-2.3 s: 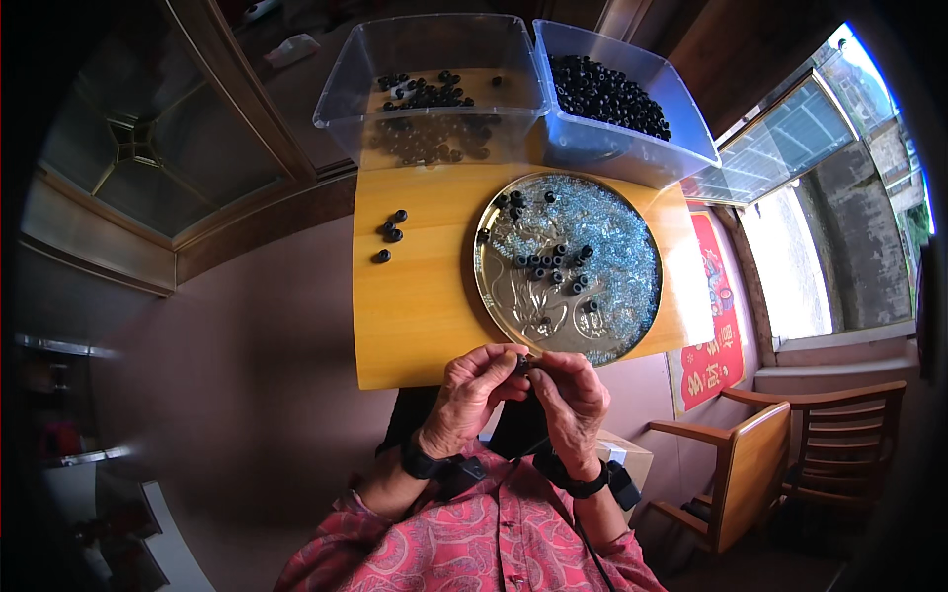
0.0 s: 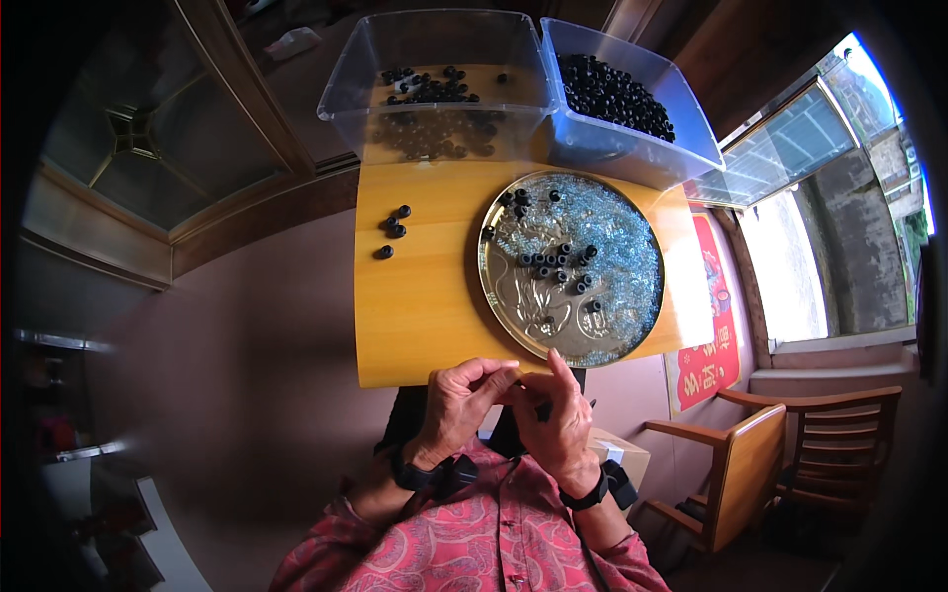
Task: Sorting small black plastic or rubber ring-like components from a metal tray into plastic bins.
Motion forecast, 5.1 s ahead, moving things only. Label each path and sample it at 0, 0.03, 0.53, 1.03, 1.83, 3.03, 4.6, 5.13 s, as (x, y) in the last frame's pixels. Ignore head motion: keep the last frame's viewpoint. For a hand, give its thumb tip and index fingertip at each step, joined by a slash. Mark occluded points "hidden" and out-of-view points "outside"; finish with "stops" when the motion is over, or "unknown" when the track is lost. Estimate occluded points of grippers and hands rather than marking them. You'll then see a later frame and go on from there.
black ring component: (594, 306) (594, 306) (594, 306) (594, 306) (594, 306) (594, 306) hidden (535, 355)
left hand: (511, 373)/(516, 365) (511, 373)/(516, 366) (502, 364)/(511, 374) (505, 378)/(516, 370) (491, 385)/(507, 367) (514, 207)/(514, 209) (546, 335)/(555, 322) (524, 351)/(538, 340)
right hand: (514, 392)/(551, 347) (513, 392)/(551, 347) (508, 391)/(554, 338) (510, 395)/(547, 342) (459, 405)/(499, 342) (560, 359)/(568, 349) (603, 345)/(605, 340) (552, 371)/(564, 358)

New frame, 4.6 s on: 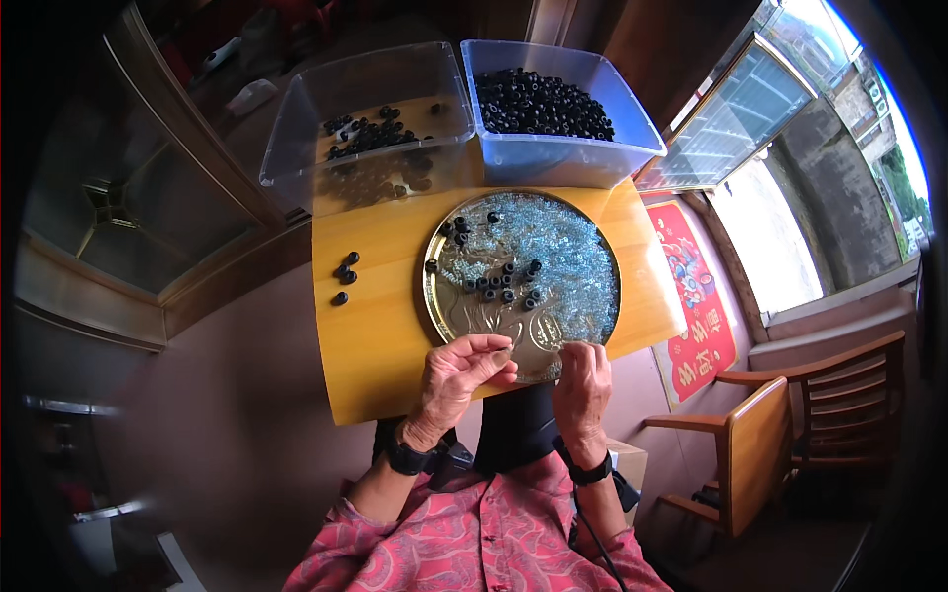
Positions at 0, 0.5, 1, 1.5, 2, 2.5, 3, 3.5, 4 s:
black ring component: hidden (493, 375) (493, 385) (477, 391) stops
left hand: (499, 355)/(508, 340) (480, 373)/(494, 361) (483, 380)/(495, 372) (464, 384)/(482, 378) (460, 377)/(477, 371) unknown
right hand: (565, 355)/(566, 350) (512, 388)/(520, 375) (503, 392)/(511, 373) (496, 379)/(500, 362) (510, 348)/(510, 334) (486, 363)/(481, 336) (490, 378)/(487, 359) (494, 380)/(490, 363) (498, 381)/(492, 366)

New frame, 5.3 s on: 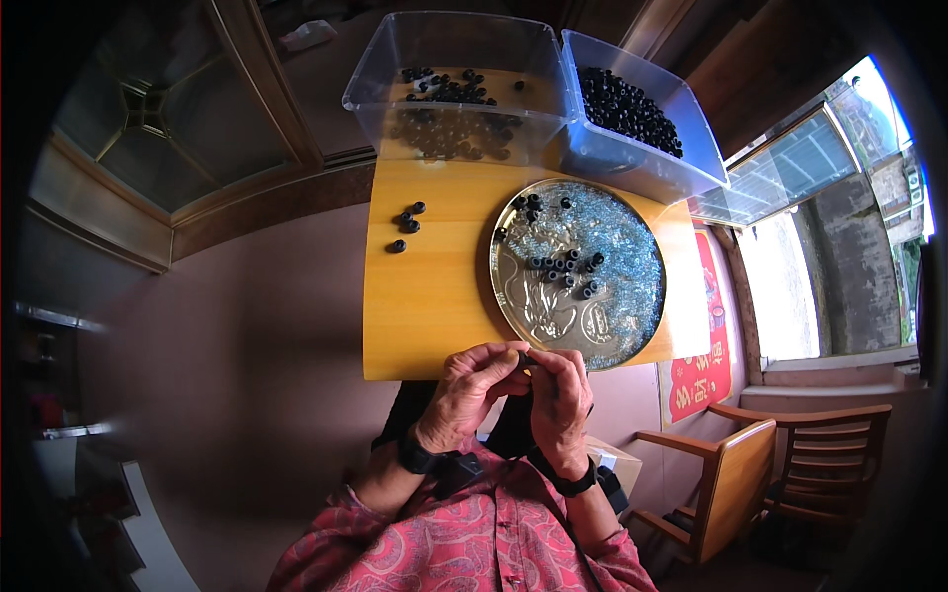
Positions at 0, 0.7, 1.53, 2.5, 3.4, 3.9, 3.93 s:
left hand: (509, 353)/(522, 345) (509, 353)/(521, 345) (506, 350)/(520, 345) (506, 357)/(514, 344) (509, 366)/(518, 359) stops
right hand: (536, 368)/(537, 350) (530, 368)/(533, 351) (525, 368)/(524, 353) (520, 370)/(521, 355) (524, 378)/(529, 362) (516, 388)/(515, 369) (517, 389)/(516, 371)

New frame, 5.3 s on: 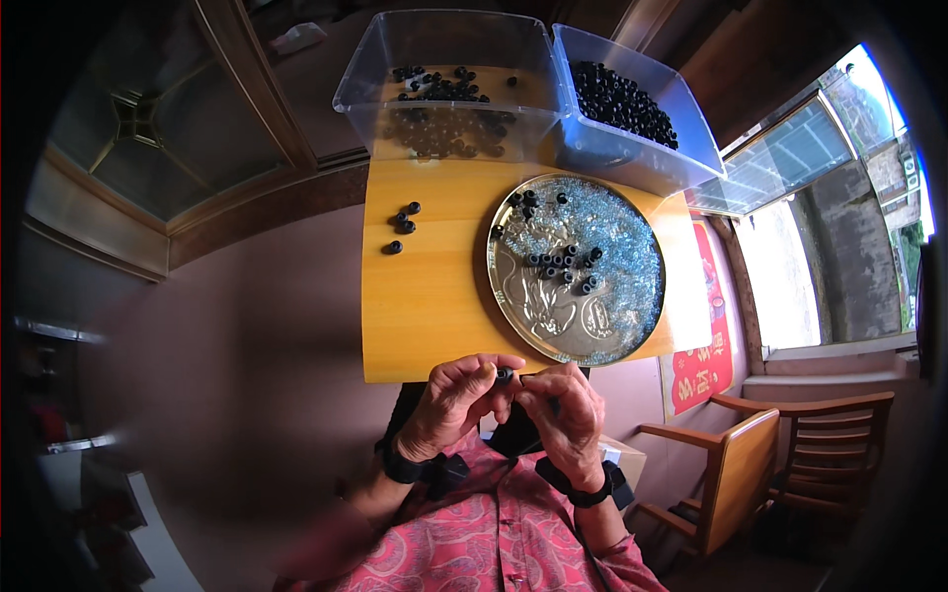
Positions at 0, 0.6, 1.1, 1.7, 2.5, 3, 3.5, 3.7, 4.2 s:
left hand: (486, 367)/(518, 363) (506, 376)/(523, 372) (509, 381)/(524, 369) (503, 375)/(519, 365) (501, 370)/(517, 361) (503, 373)/(518, 362) (505, 374)/(518, 365) (505, 375)/(516, 366) (507, 383)/(518, 370)

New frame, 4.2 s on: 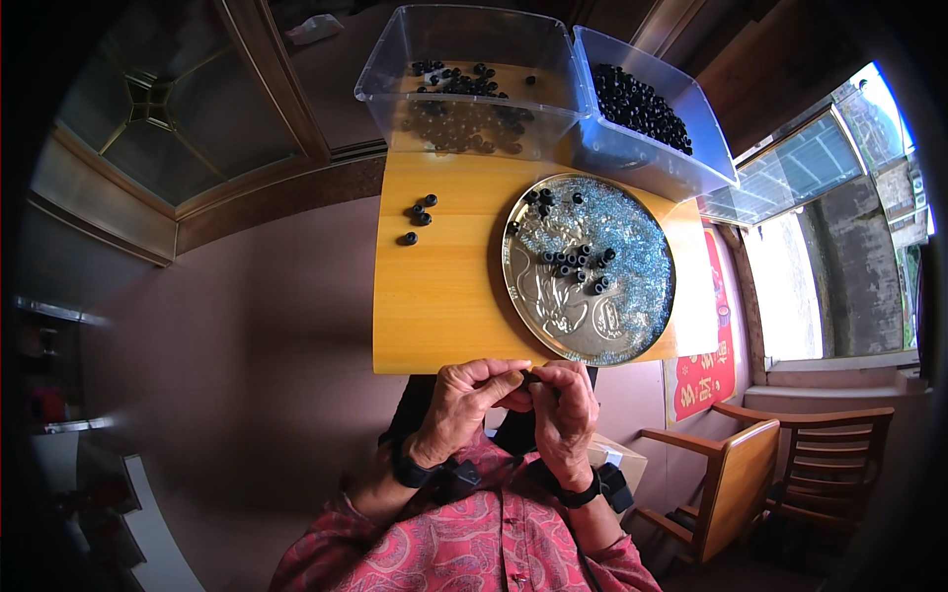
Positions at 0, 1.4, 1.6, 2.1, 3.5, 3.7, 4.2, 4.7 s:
black ring component: (529, 379) hidden hidden hidden hidden hidden (492, 370) (493, 374)
left hand: (517, 379)/(528, 367) (523, 390)/(525, 371) (525, 388)/(525, 372) (519, 383)/(522, 369) (487, 371)/(505, 366) (483, 374)/(500, 369) (475, 368)/(500, 354) (471, 376)/(497, 359)
right hand: (537, 383)/(544, 371) (531, 392)/(537, 377) (524, 391)/(532, 376) (520, 390)/(531, 379) (465, 369)/(483, 345) (463, 367)/(482, 344) (453, 398)/(494, 341) (450, 412)/(489, 347)

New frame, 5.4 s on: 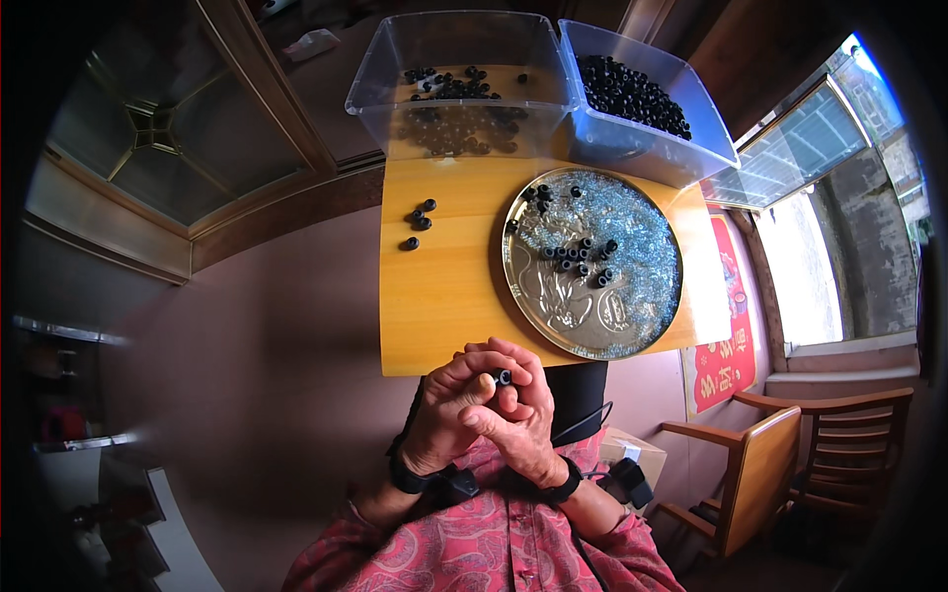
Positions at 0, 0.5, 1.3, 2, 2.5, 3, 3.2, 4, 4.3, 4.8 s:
left hand: (484, 379)/(509, 361) (479, 363)/(504, 348) (489, 368)/(492, 349) (486, 369)/(484, 370) (487, 368)/(488, 372) (486, 368)/(492, 371) (489, 370)/(503, 368) (485, 374)/(503, 364) stops
right hand: (462, 413)/(491, 344) (494, 391)/(529, 344) (506, 377)/(508, 356) (496, 389)/(510, 363) (496, 393)/(511, 370) (499, 394)/(515, 371) (499, 395)/(514, 370) (498, 389)/(515, 369) (499, 390)/(526, 369) (502, 391)/(524, 365)

